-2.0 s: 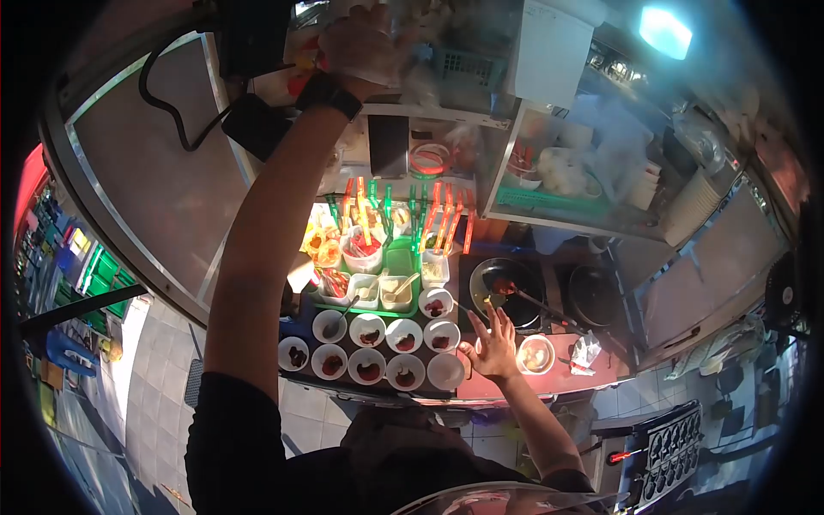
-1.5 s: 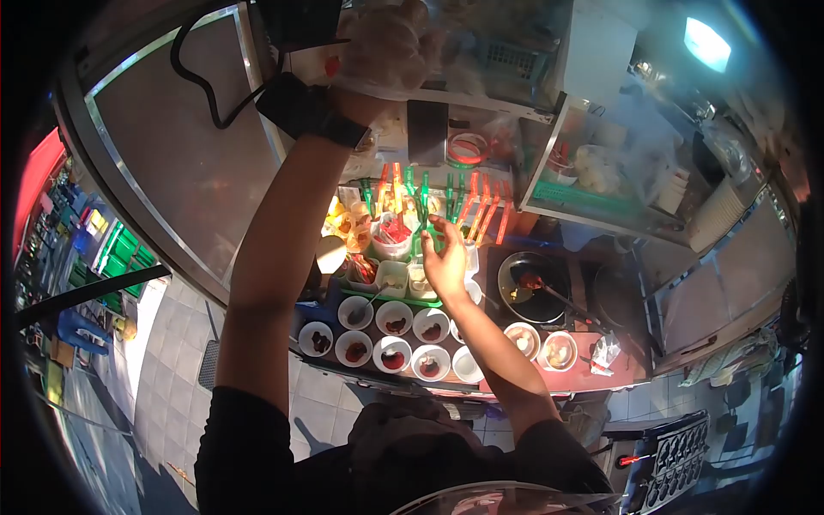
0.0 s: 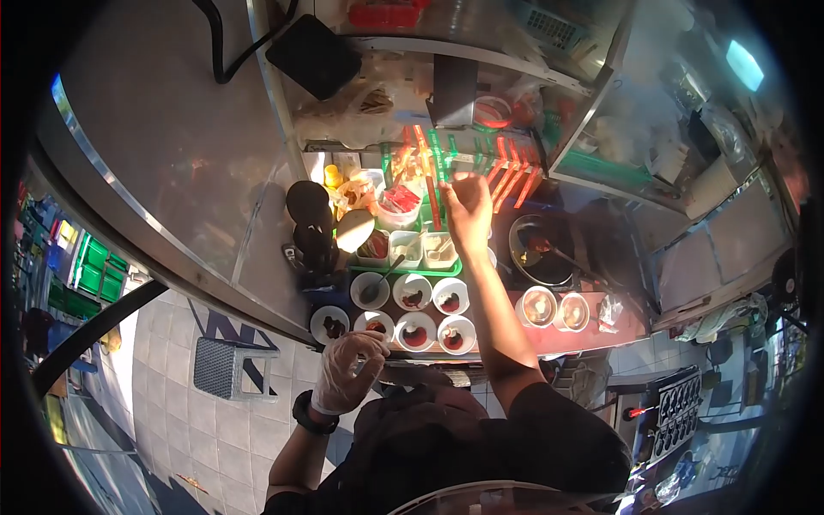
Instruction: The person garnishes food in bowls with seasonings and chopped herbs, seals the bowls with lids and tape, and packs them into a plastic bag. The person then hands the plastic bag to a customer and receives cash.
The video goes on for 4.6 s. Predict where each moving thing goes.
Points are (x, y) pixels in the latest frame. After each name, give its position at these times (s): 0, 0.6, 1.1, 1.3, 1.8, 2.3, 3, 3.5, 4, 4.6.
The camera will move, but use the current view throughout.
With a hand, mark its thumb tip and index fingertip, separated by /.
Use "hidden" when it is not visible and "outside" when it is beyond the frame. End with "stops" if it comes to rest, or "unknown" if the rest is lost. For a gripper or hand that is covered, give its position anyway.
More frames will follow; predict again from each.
green printed tape strip: (452, 152) (452, 152) (451, 159) (451, 152) (437, 150) (474, 273) (604, 322) (608, 319) (585, 305) (574, 311)
left hand: (381, 357)/(376, 355) (425, 268)/(426, 258) (438, 205)/(439, 190) (434, 202)/(434, 191) (421, 230)/(426, 228) (469, 283)/(476, 279) (599, 319)/(597, 304) (597, 308)/(595, 298) (565, 279)/(564, 271) (558, 290)/(560, 277)
right hand: (444, 184)/(456, 176) (441, 197)/(455, 193) (448, 190)/(444, 179) (438, 174)/(440, 172) (436, 142)/(433, 149) (517, 296)/(499, 259) (613, 323)/(595, 307) (618, 325)/(607, 319) (600, 330)/(595, 334) (582, 331)/(580, 340)

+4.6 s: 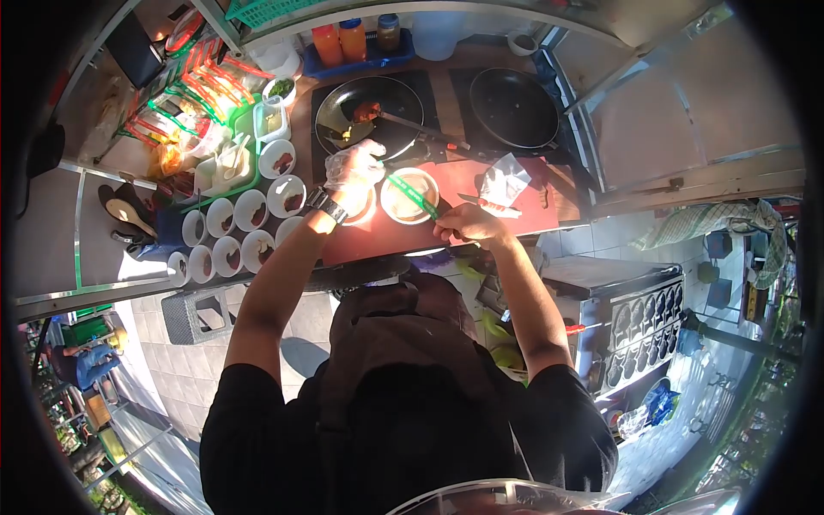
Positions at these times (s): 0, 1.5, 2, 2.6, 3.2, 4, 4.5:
green printed tape strip: (165, 116) (165, 116) (145, 123) (86, 131) (312, 225) (405, 196) (405, 196)
left hand: (382, 169)/(382, 151) (212, 283)/(215, 281) (206, 293)/(209, 290) (205, 285)/(210, 280) (261, 244)/(263, 236) (379, 226)/(375, 223) (387, 229)/(377, 227)
right hand: (437, 221)/(438, 233) (137, 155)/(140, 124) (120, 159)/(125, 154) (58, 168)/(62, 168) (315, 234)/(312, 233) (432, 164)/(432, 158) (432, 169)/(431, 163)

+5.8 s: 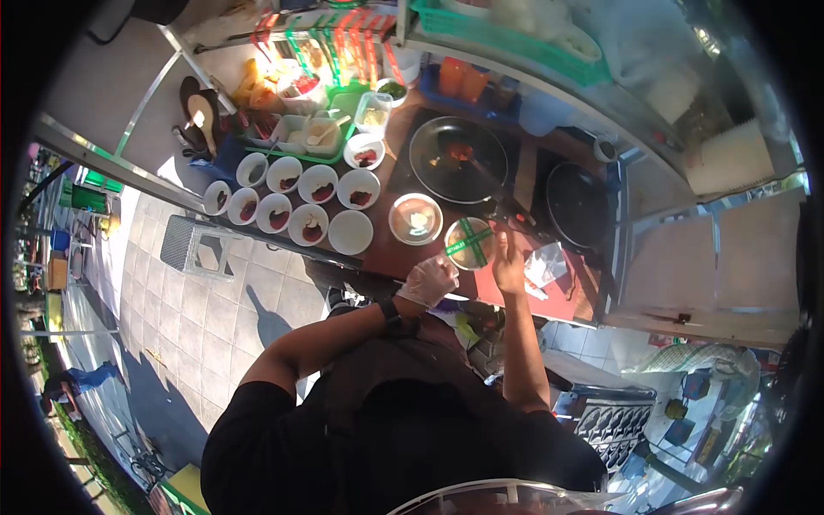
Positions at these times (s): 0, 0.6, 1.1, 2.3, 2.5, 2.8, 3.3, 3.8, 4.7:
red printed tape strip: (271, 39) (271, 39) (256, 36) (417, 209) (420, 215) stops
red printed tape strip: (260, 41) (260, 41) (260, 41) (260, 41) (260, 41) (260, 41) (260, 41) (260, 41) (235, 3)
left hand: (455, 281)/(453, 276) (302, 278)/(300, 274) (265, 265)/(267, 261) (405, 169)/(408, 170) (412, 175)/(414, 173) (413, 180)/(414, 177) (401, 181)/(415, 184) (383, 189)/(405, 169) (260, 191)/(269, 178)
right hand: (503, 234)/(499, 222) (297, 106)/(299, 86) (247, 57)/(251, 52) (431, 244)/(428, 252) (431, 250)/(424, 254) (428, 248)/(422, 255) (411, 260)/(420, 263) (384, 257)/(394, 262) (231, 4)/outside

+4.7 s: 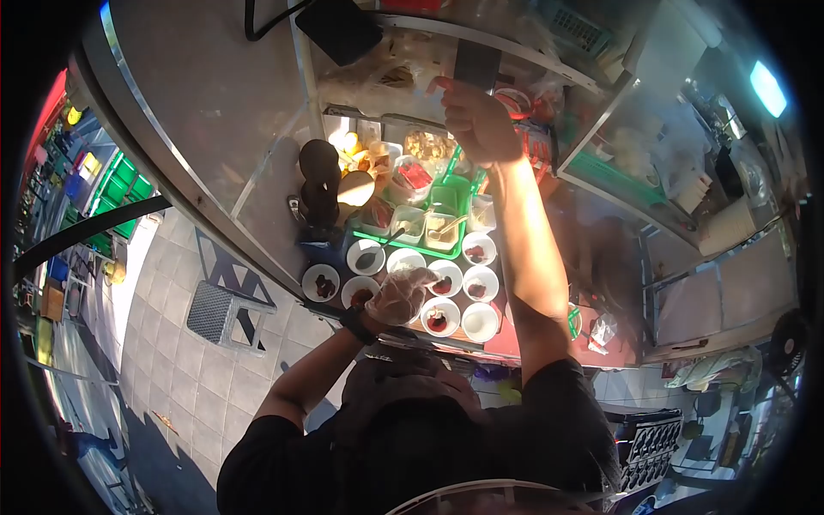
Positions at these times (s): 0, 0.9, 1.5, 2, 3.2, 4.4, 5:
red printed tape strip: (442, 88) (531, 303) (528, 304) (529, 303) (526, 308) (526, 308) hidden
translucent white plastic bag: hidden hidden hidden hidden (706, 251) (240, 439) (199, 309)
left hand: (422, 288)/(434, 276) (512, 310)/(510, 308) (507, 309)/(511, 291) (516, 327)/(509, 297) (592, 366)/(606, 356) (249, 468)/(238, 453) (188, 334)/(188, 315)
right hand: (456, 93)/(445, 82) (554, 298)/(553, 299) (549, 300)/(549, 294) (547, 306)/(544, 284) (681, 281)/(687, 276) (262, 432)/(235, 408) (217, 304)/(216, 290)

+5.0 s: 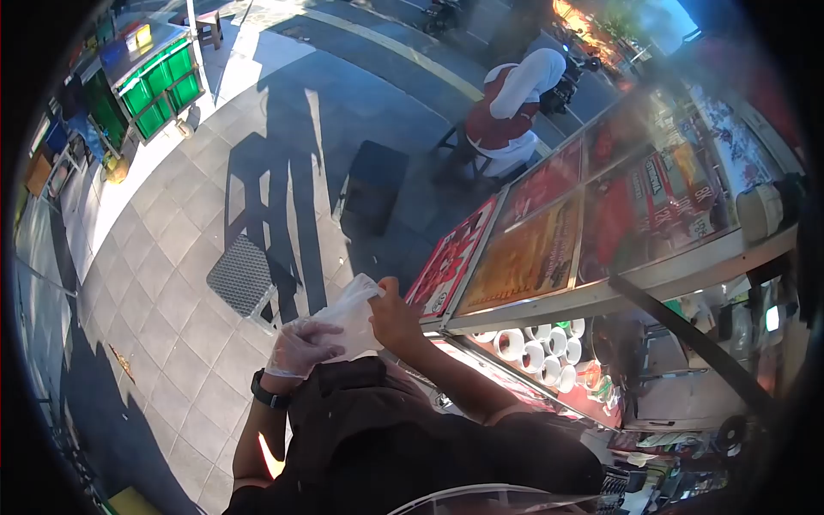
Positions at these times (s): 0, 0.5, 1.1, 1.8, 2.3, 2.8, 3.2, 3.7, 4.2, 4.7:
translucent white plastic bag: (348, 319) (413, 238) (441, 199) (443, 169) (456, 174) (528, 115) (529, 118) (528, 111) (522, 145) (510, 149)
left hand: (336, 354)/(337, 326) (396, 233)/(401, 226) (427, 186)/(433, 185) (426, 161)/(438, 161) (430, 55)/(464, 64) (421, 48)/(458, 54) (415, 43)/(451, 46) unknown
right hand: (369, 317)/(373, 300) (417, 260)/(435, 241) (444, 217)/(457, 212) (444, 177)/(460, 174) (460, 184)/(468, 184) (526, 119)/(532, 111) (524, 123)/(534, 115) (524, 116)/(532, 110) (506, 146)/(516, 139) (496, 146)/(502, 135)

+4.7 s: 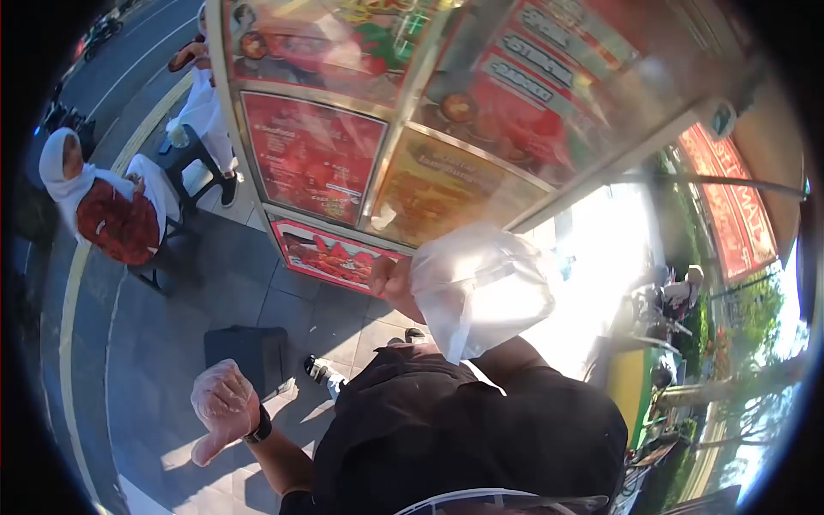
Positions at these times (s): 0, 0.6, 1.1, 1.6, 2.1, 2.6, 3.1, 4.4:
green printed tape strip: hidden hidden (502, 88) (492, 83) (483, 79) (468, 85) (456, 90) hidden
green printed tape strip: hidden hidden (502, 88) (467, 98) (492, 80) (469, 98) (457, 89) hidden
lidded white food bowl: hidden hidden (502, 89) (465, 93) (488, 75) (468, 94) (458, 92) hidden
lidded white food bowl: hidden hidden (461, 105) (461, 105) (461, 105) (461, 105) (461, 107) (474, 87)
translucent white plastic bag: (483, 290) (578, 237) (536, 150) (508, 117) (494, 89) (474, 106) (467, 105) (471, 96)
left hand: (205, 468)/(225, 414) (613, 283)/(605, 263) (522, 155)/(518, 147) (509, 126)/(500, 116) (493, 91)/(481, 86) (472, 109)/(453, 95) (465, 109)/(455, 107) (464, 94)/(455, 84)
right hand: (451, 304)/(419, 295) (586, 236)/(591, 221) (555, 155)/(548, 143) (475, 104)/(454, 89) (504, 78)/(485, 70) (487, 96)/(463, 82) (478, 114)/(455, 105) (485, 88)/(472, 83)

